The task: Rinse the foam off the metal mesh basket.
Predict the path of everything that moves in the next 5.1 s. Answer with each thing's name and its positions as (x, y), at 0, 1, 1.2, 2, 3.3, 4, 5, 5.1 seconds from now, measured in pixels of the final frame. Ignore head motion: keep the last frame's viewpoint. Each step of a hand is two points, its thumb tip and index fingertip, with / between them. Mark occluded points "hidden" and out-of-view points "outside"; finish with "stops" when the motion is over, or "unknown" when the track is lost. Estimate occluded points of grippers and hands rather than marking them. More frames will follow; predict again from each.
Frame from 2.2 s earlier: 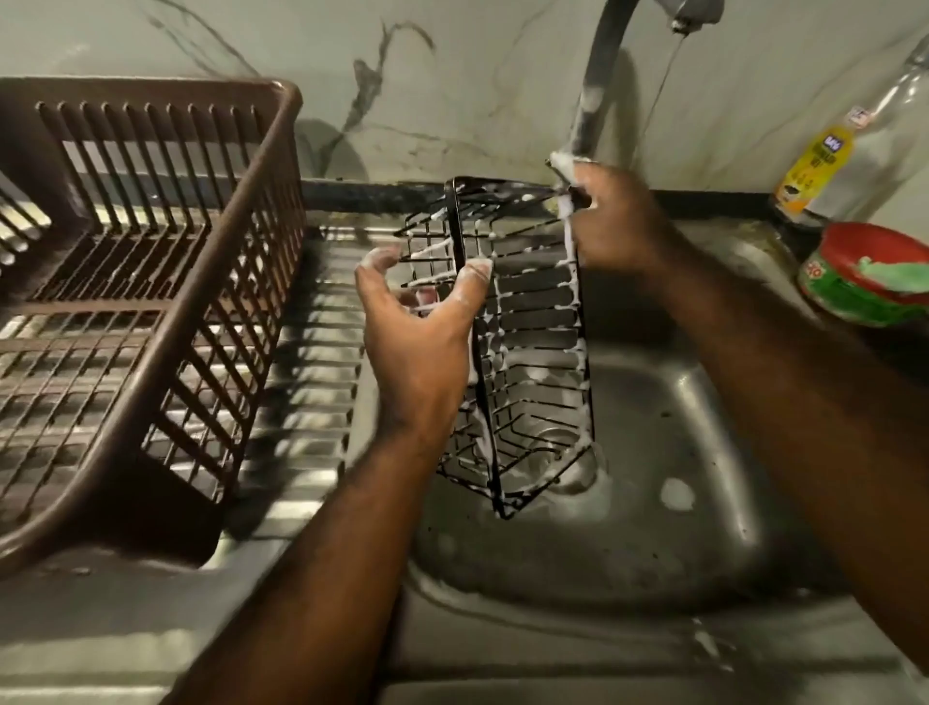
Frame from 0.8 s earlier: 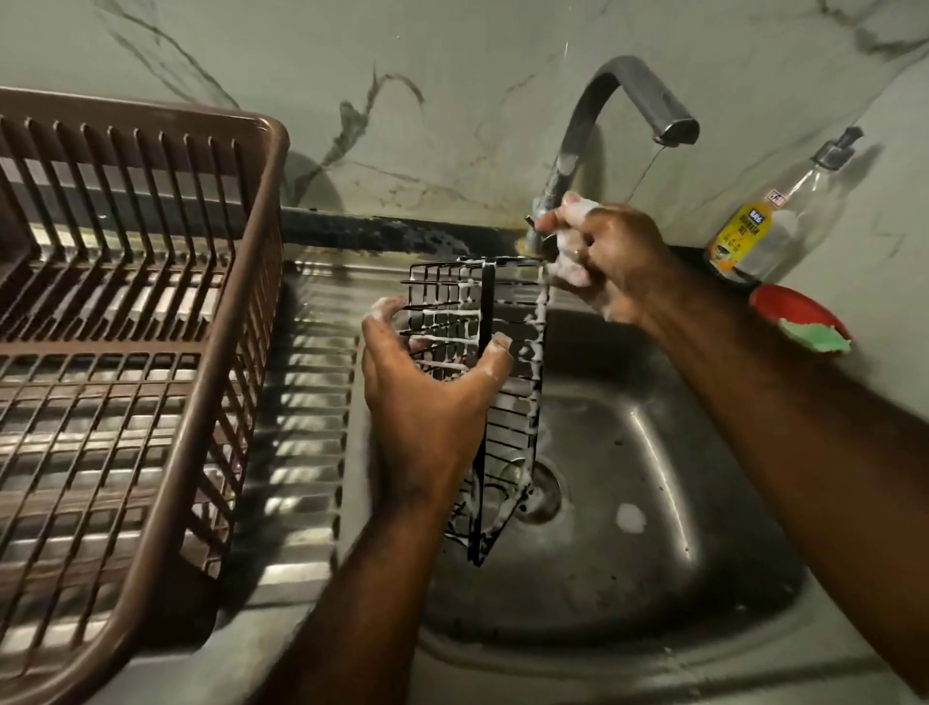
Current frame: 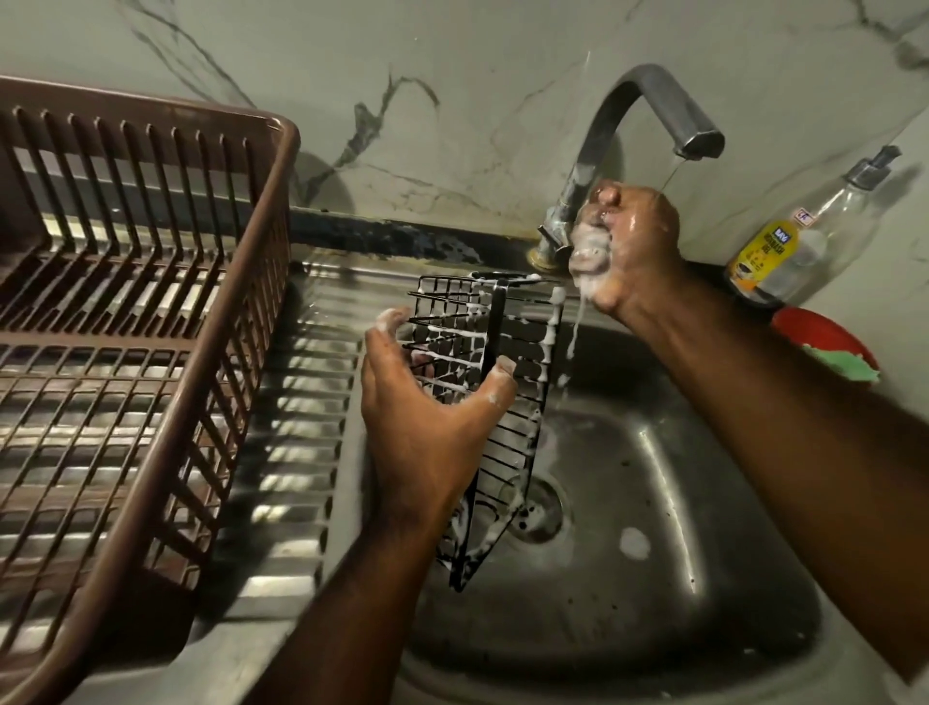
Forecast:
black wire mesh basket: (482, 410) (478, 424) (474, 425) (470, 416) (526, 409) (483, 255) (500, 277) (509, 280)
left hand: (508, 365)/(411, 304) (460, 341)/(395, 317) (442, 335)/(379, 321) (459, 339)/(387, 318) (459, 268)/(339, 344) (552, 202)/(370, 219) (563, 186)/(386, 176) (570, 198)/(395, 192)
right hand: (596, 212)/(607, 205) (595, 306)/(554, 276) (580, 304)/(568, 293) (581, 279)/(572, 291) (685, 407)/(622, 424) (589, 316)/(570, 320) (565, 314)/(549, 309) (568, 298)/(563, 299)

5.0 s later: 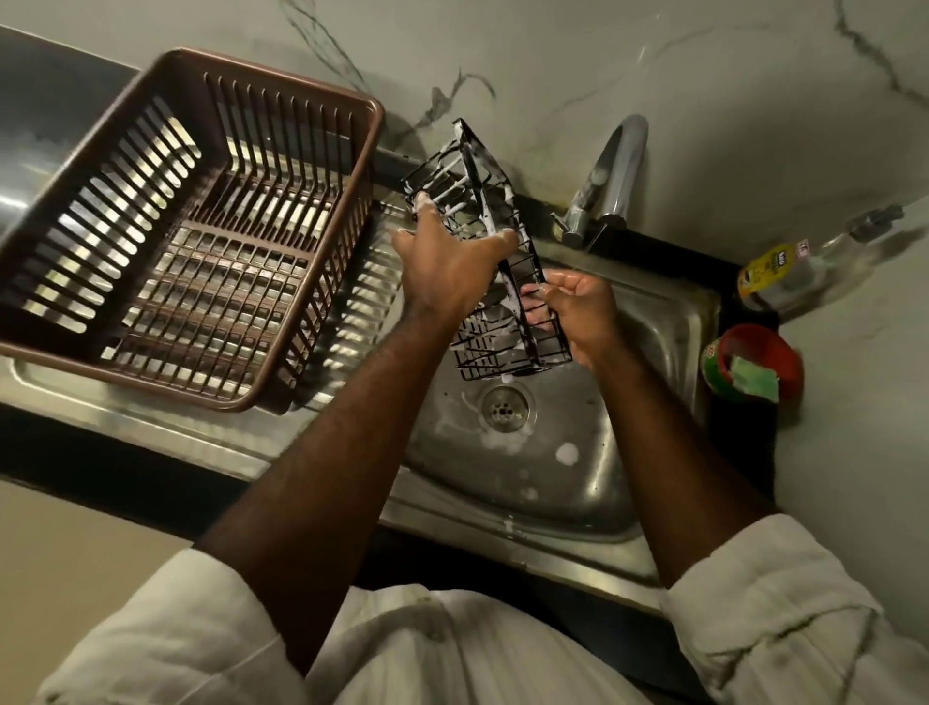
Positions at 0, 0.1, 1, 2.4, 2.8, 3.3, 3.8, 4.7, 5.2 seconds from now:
black wire mesh basket: (486, 262) (489, 266) (509, 304) (525, 345) (499, 303) (491, 257) (490, 264) (480, 203) (469, 195)
left hand: (512, 229)/(417, 193) (514, 238)/(421, 203) (522, 264)/(448, 227) (496, 271)/(485, 273) (507, 227)/(435, 202) (518, 221)/(402, 188) (516, 239)/(414, 185) (509, 231)/(388, 200) (504, 269)/(379, 228)
right hand: (539, 290)/(535, 282) (543, 280)/(539, 279) (549, 260)/(537, 259) (561, 252)/(554, 262) (563, 225)/(533, 227) (547, 259)/(519, 253) (557, 210)/(552, 237) (557, 278)/(545, 258) (552, 266)/(547, 229)

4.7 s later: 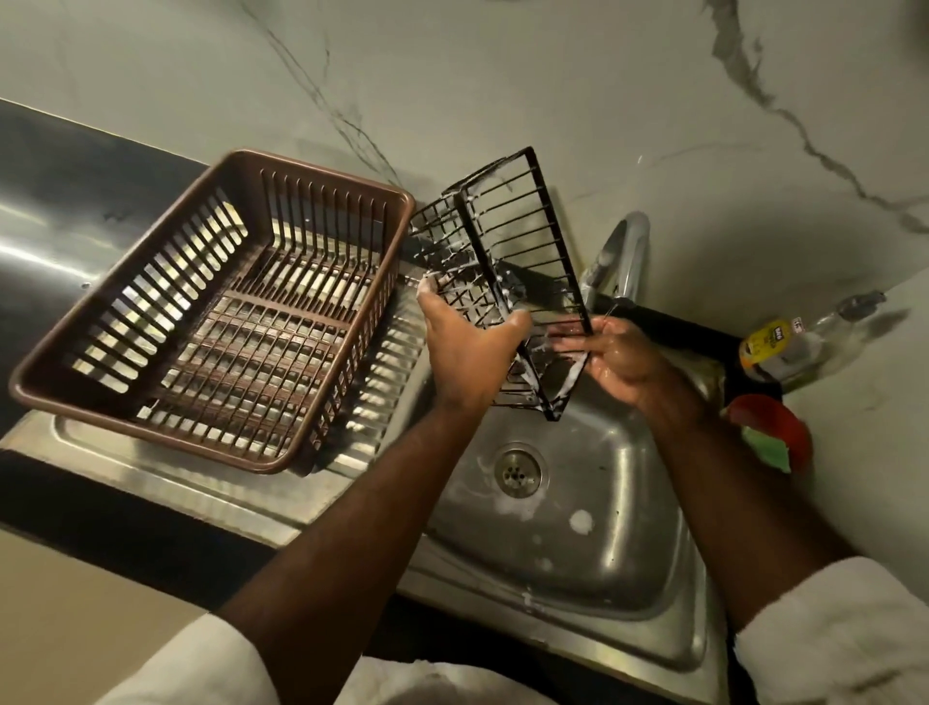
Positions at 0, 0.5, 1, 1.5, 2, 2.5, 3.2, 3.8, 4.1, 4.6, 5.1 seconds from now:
black wire mesh basket: (501, 283) (491, 276) (494, 270) (501, 274) (510, 273) (519, 275) (506, 262) (514, 246) (505, 251) (502, 256) (507, 272)
left hand: (530, 311)/(420, 281) (524, 344)/(411, 305) (538, 349)/(419, 312) (543, 351)/(424, 334) (557, 359)/(433, 335) (557, 362)/(437, 331) (542, 343)/(423, 313) (555, 340)/(432, 308) (539, 338)/(423, 314) (532, 337)/(417, 313) (546, 351)/(432, 328)
right hand: (570, 350)/(558, 330) (565, 338)/(559, 305) (559, 364)/(553, 337) (575, 310)/(584, 325) (572, 311)/(572, 321) (594, 311)/(604, 329) (547, 370)/(541, 350) (555, 307)/(560, 338) (542, 340)/(543, 345) (562, 368)/(537, 335) (550, 349)/(544, 323)

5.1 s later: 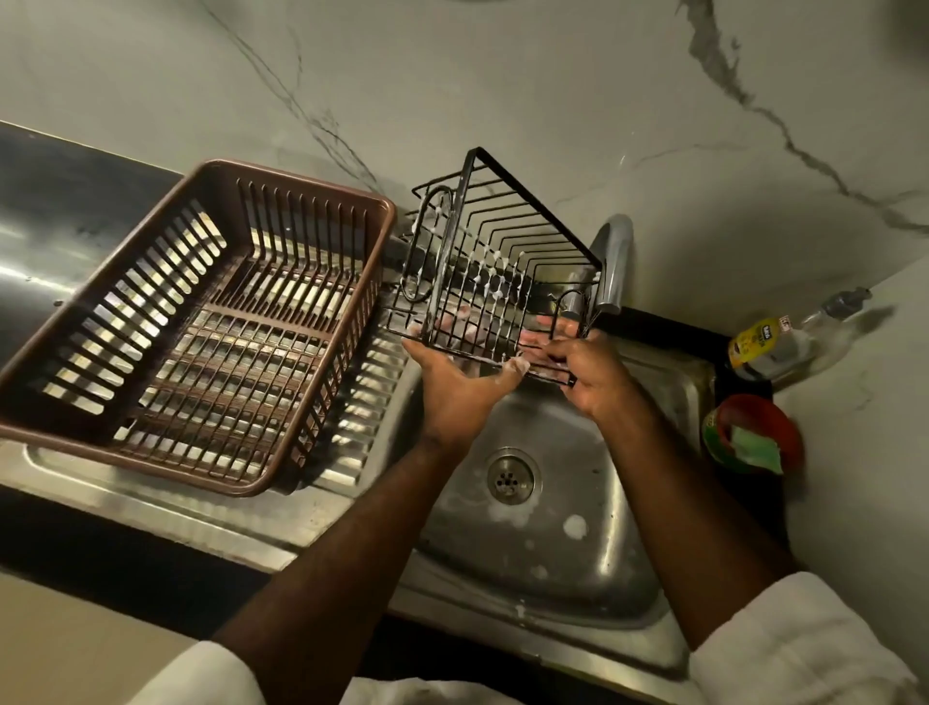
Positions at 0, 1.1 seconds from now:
black wire mesh basket: (491, 279) (510, 326)
left hand: (531, 361)/(415, 339) (487, 345)/(449, 343)
right hand: (537, 355)/(530, 328) (588, 340)/(553, 336)

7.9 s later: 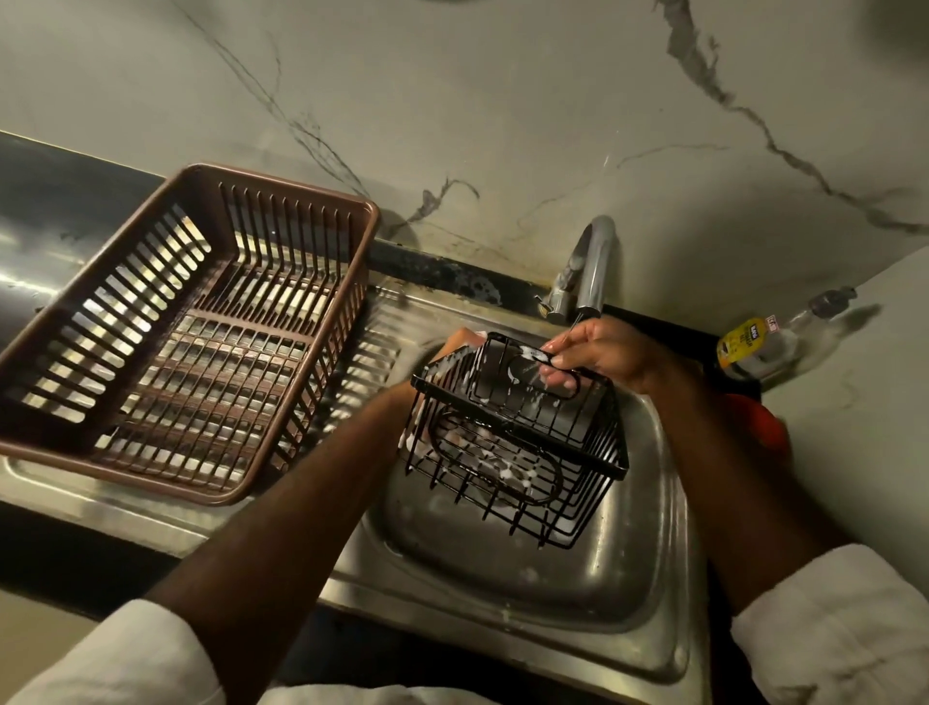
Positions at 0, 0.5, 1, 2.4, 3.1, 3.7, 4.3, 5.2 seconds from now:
black wire mesh basket: (515, 439) (531, 445) (540, 455) (538, 393) (536, 382) (539, 361) (538, 381) (551, 340)
right hand: (560, 365)/(549, 357) (524, 326)/(561, 346) (534, 368)/(526, 366) (592, 335)/(536, 352) (593, 310)/(540, 338) (583, 320)/(538, 358) (578, 383)/(534, 383) (584, 347)/(536, 350)

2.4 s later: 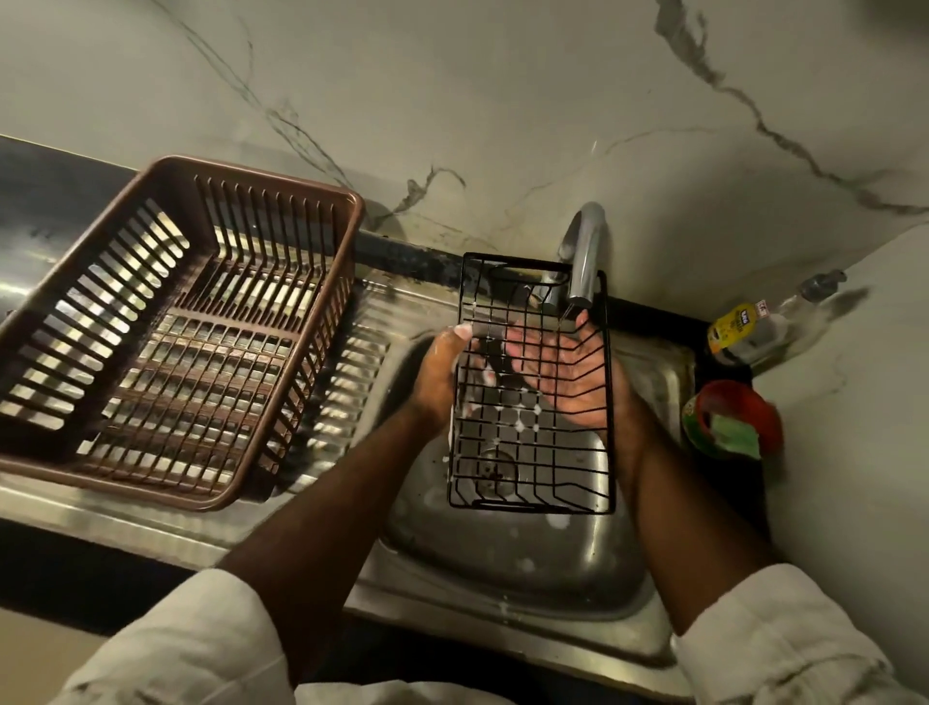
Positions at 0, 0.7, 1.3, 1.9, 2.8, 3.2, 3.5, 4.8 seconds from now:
black wire mesh basket: (531, 385) (529, 374) (531, 353) (531, 373) (543, 332) (540, 334) (519, 359) (582, 439)
left hand: (461, 334)/(491, 353) (475, 328)/(481, 334) (479, 316)/(483, 312) (484, 311)/(498, 330) (495, 285)/(503, 293) (497, 285)/(503, 294) (479, 306)/(491, 319) (566, 317)/(578, 332)
right hand: (584, 325)/(529, 344) (585, 300)/(532, 329) (575, 310)/(531, 350) (572, 374)/(527, 375) (576, 337)/(528, 342) (572, 345)/(526, 346) (575, 358)/(545, 375) (608, 391)/(637, 351)

